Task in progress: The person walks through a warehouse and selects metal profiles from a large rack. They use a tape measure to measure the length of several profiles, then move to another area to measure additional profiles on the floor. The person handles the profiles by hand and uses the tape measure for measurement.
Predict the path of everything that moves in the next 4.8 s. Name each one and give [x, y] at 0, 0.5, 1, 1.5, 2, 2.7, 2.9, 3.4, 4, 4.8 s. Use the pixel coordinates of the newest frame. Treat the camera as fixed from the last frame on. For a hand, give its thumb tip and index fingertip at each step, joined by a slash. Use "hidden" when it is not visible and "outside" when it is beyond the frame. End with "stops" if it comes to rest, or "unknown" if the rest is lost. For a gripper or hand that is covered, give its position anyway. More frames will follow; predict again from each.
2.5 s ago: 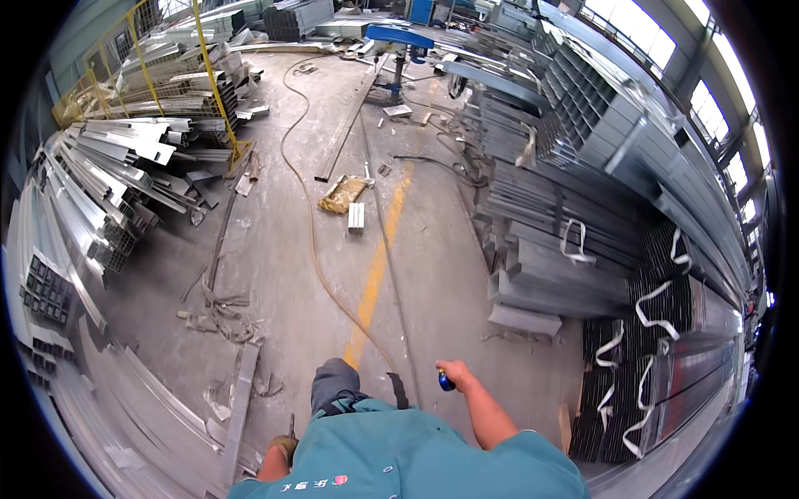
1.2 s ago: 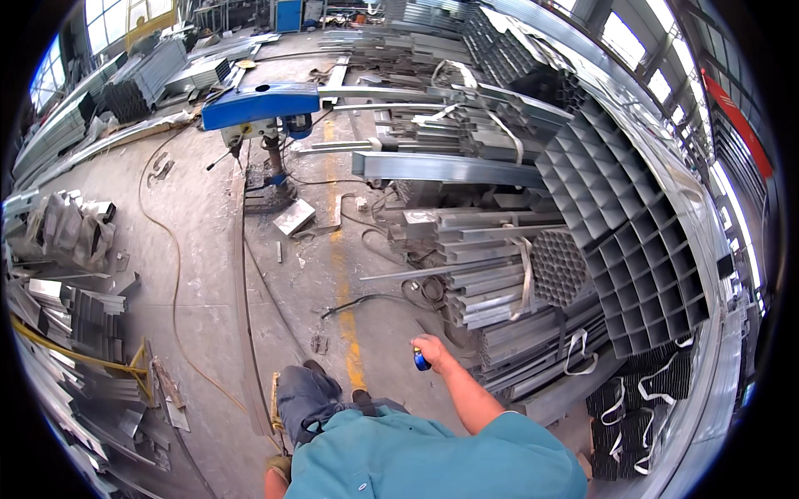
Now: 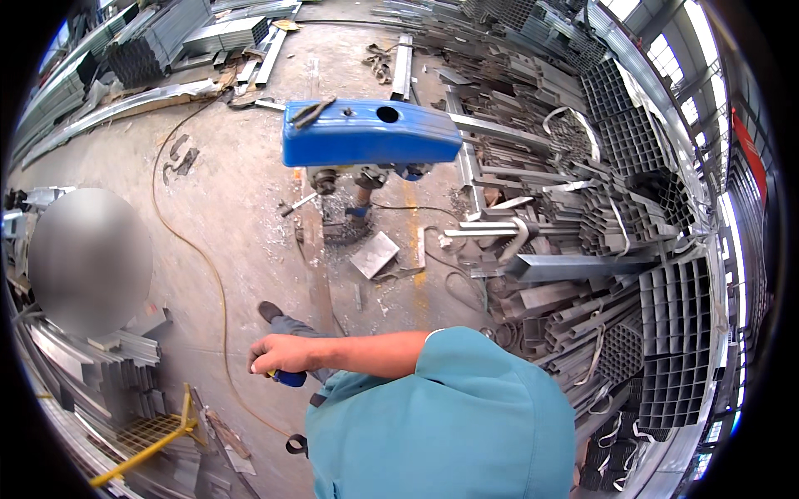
blue and yellow tape measure: [290, 377] [216, 220] [213, 137] [234, 89] [308, 54] [353, 76] [383, 65] [439, 67] [507, 128] [508, 139]
metal pliers: hidden hidden hidden [175, 149] [238, 91] [350, 68] [380, 71] [453, 72] [523, 123] [522, 120]
left hand: [316, 453]/[310, 446] [186, 364]/[184, 354] [169, 259]/[174, 260] [173, 159]/[175, 162] [232, 100]/[234, 103] [342, 71]/[339, 74] [371, 70]/[368, 72] [443, 69]/[446, 76] [521, 123]/[524, 128] [531, 123]/[532, 125]
right hand: [257, 369]/[256, 371] [200, 205]/[200, 214] [212, 123]/[209, 130] [243, 82]/[239, 86] [320, 54]/[317, 56] [365, 87]/[364, 86] [393, 76]/[390, 75] [448, 75]/[448, 77] [514, 131]/[514, 135] [500, 161]/[505, 164]

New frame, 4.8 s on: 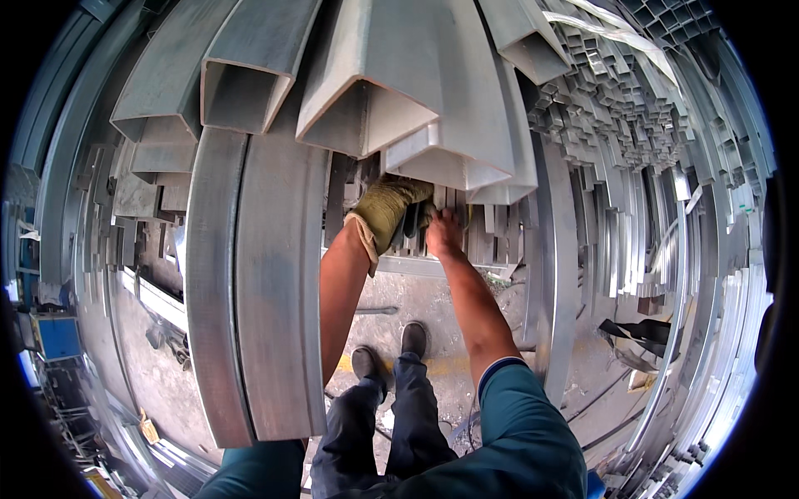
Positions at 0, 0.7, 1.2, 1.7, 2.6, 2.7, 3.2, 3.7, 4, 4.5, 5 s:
blue and yellow tape measure: [450, 264] [445, 239] stops
left hand: [430, 186]/[433, 183] [433, 190]/[436, 191] [432, 177]/[433, 181] [429, 196]/[434, 202] [432, 210]/[436, 204] [435, 211]/[443, 206] [420, 208]/[427, 207] [442, 197]/[438, 199] [437, 197]/[433, 198] [432, 190]/[430, 195] [431, 202]/[430, 205]
right hand: [432, 228]/[435, 216] [398, 164]/[402, 168] [403, 161]/[398, 172] [417, 172]/[417, 169] [413, 177]/[409, 183] [419, 175]/[414, 181] [415, 171]/[410, 176] [410, 173]/[406, 176] [407, 178]/[405, 177] [411, 165]/[409, 171] [406, 177]/[399, 180]

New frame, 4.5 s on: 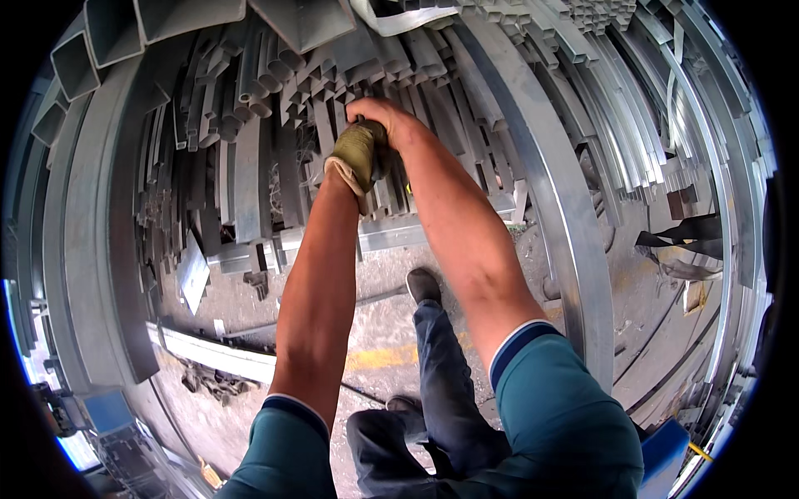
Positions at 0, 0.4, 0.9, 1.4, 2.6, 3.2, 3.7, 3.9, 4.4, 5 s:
metal pliers: hidden hidden hidden [252, 207] [230, 180] [236, 296] [297, 257] [299, 256] [308, 250] [306, 258]
left hand: [379, 134]/[379, 140] [381, 146]/[382, 150] [390, 151]/[396, 145] [260, 237]/[226, 205] [257, 212]/[216, 193] [246, 289]/[227, 291] [313, 262]/[295, 262] [312, 258]/[292, 260] [319, 250]/[295, 249] [317, 261]/[305, 248]
right hand: [348, 116]/[351, 125] [348, 131]/[346, 139] [408, 105]/[433, 91] [429, 113]/[447, 94] [364, 52]/[382, 15] [379, 40]/[384, 7] [379, 36]/[385, 1] [379, 35]/outside [371, 40]/[385, 5] [357, 37]/outside

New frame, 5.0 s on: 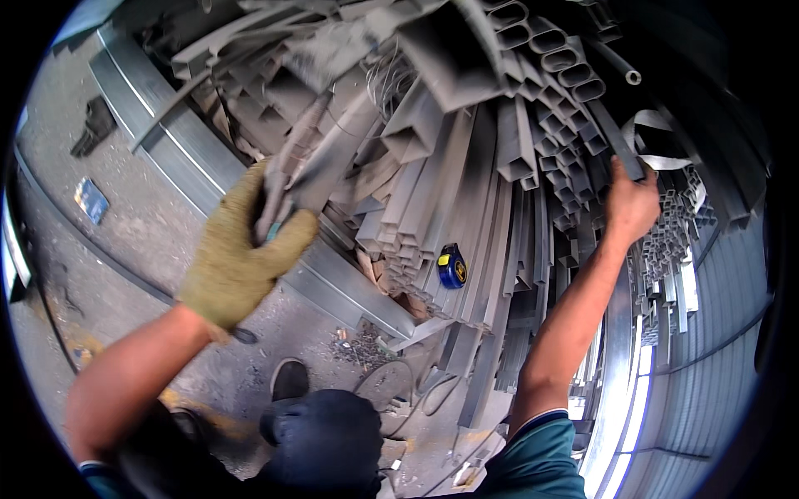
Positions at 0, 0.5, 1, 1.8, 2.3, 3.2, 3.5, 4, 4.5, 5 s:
metal pliers: [277, 187] [168, 296] [175, 296] [167, 256] [136, 5] outside outside outside outside outside
left hand: [314, 218]/[284, 171] [180, 332]/[172, 318] [190, 336]/[178, 319] [183, 294]/[175, 291] [174, 73]/[154, 17] [355, 8]/outside [334, 21]/outside [278, 21]/outside [311, 30]/outside [357, 23]/outside
right hand: [619, 158]/[641, 162] [621, 155]/[655, 162] [610, 148]/[646, 157] [609, 163]/[626, 172] [599, 161]/[620, 160] [637, 196]/[624, 176] [618, 207]/[614, 188] [511, 268]/[528, 259] [569, 363]/[563, 340] [562, 479]/[564, 457]

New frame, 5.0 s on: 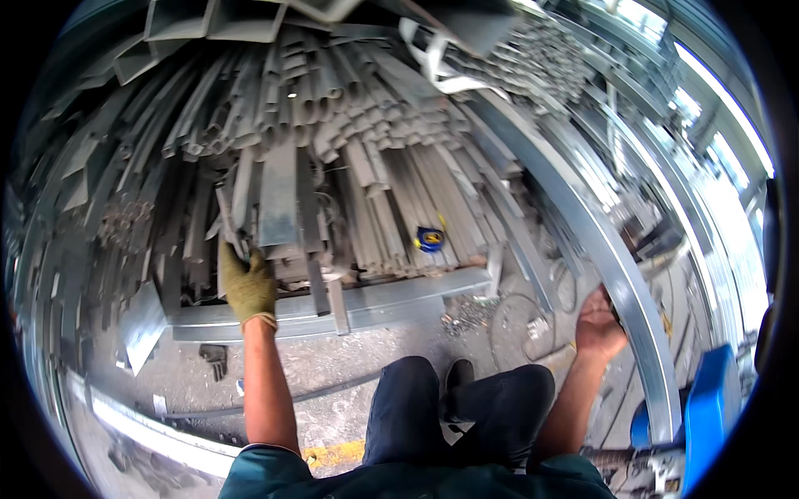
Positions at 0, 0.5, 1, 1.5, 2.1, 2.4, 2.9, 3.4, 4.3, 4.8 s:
metal pliers: [230, 225] [229, 220] [221, 230] [204, 235] [199, 241] [197, 239] [194, 244] [198, 239] [215, 232] [224, 226]
left hand: [252, 251]/[232, 234] [254, 251]/[227, 232] [240, 255]/[217, 239] [226, 264]/[205, 249] [222, 270]/[203, 249] [222, 268]/[204, 248] [221, 266]/[205, 247] [225, 264]/[212, 244] [239, 250]/[225, 237] [246, 249]/[228, 235]
right hand: [639, 305]/[626, 284] [637, 310]/[652, 295] [651, 358]/[662, 326] [660, 341]/[669, 314] [651, 335]/[660, 313] [654, 331]/[664, 311] [652, 338]/[665, 322] [653, 345]/[667, 336] [668, 334]/[666, 327] [671, 320]/[662, 323]

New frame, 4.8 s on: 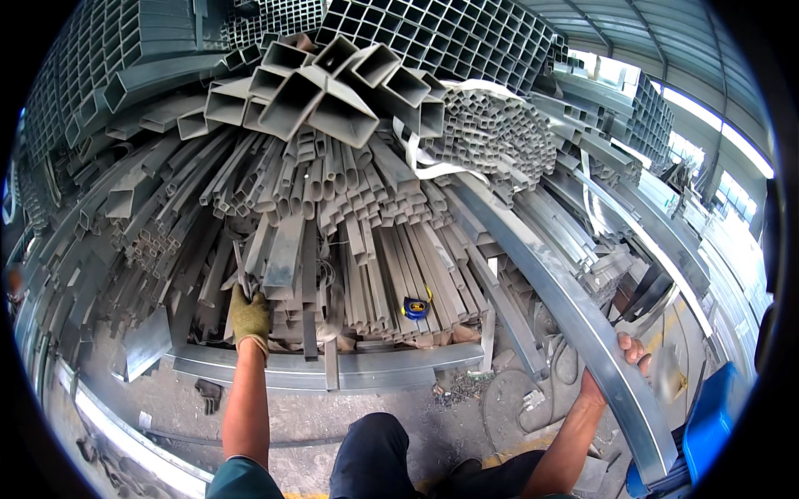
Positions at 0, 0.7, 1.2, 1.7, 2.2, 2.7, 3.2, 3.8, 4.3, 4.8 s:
blue and yellow tape measure: [416, 307] [416, 307] [416, 307] [416, 307] [416, 307] [416, 307] [413, 309] [409, 313] [463, 373] [476, 382]
metal pliers: [242, 271] [240, 274] [236, 272] [229, 271] [223, 268] [220, 272] [251, 267] [251, 270] [259, 262] [256, 259]
left hand: [258, 292]/[244, 280] [257, 293]/[240, 283] [253, 293]/[241, 284] [244, 290]/[236, 284] [239, 287]/[236, 281] [241, 304]/[237, 300] [269, 290]/[254, 287] [267, 291]/[251, 287] [269, 291]/[241, 277] [271, 293]/[243, 278]
right hand: [651, 355]/[639, 359] [648, 356]/[636, 359] [651, 357]/[640, 361] [652, 358]/[642, 363] [655, 358]/[645, 365] [527, 336]/[520, 328] [413, 317]/[412, 294] [409, 319]/[407, 302] [466, 350]/[454, 358] [480, 367]/[469, 364]

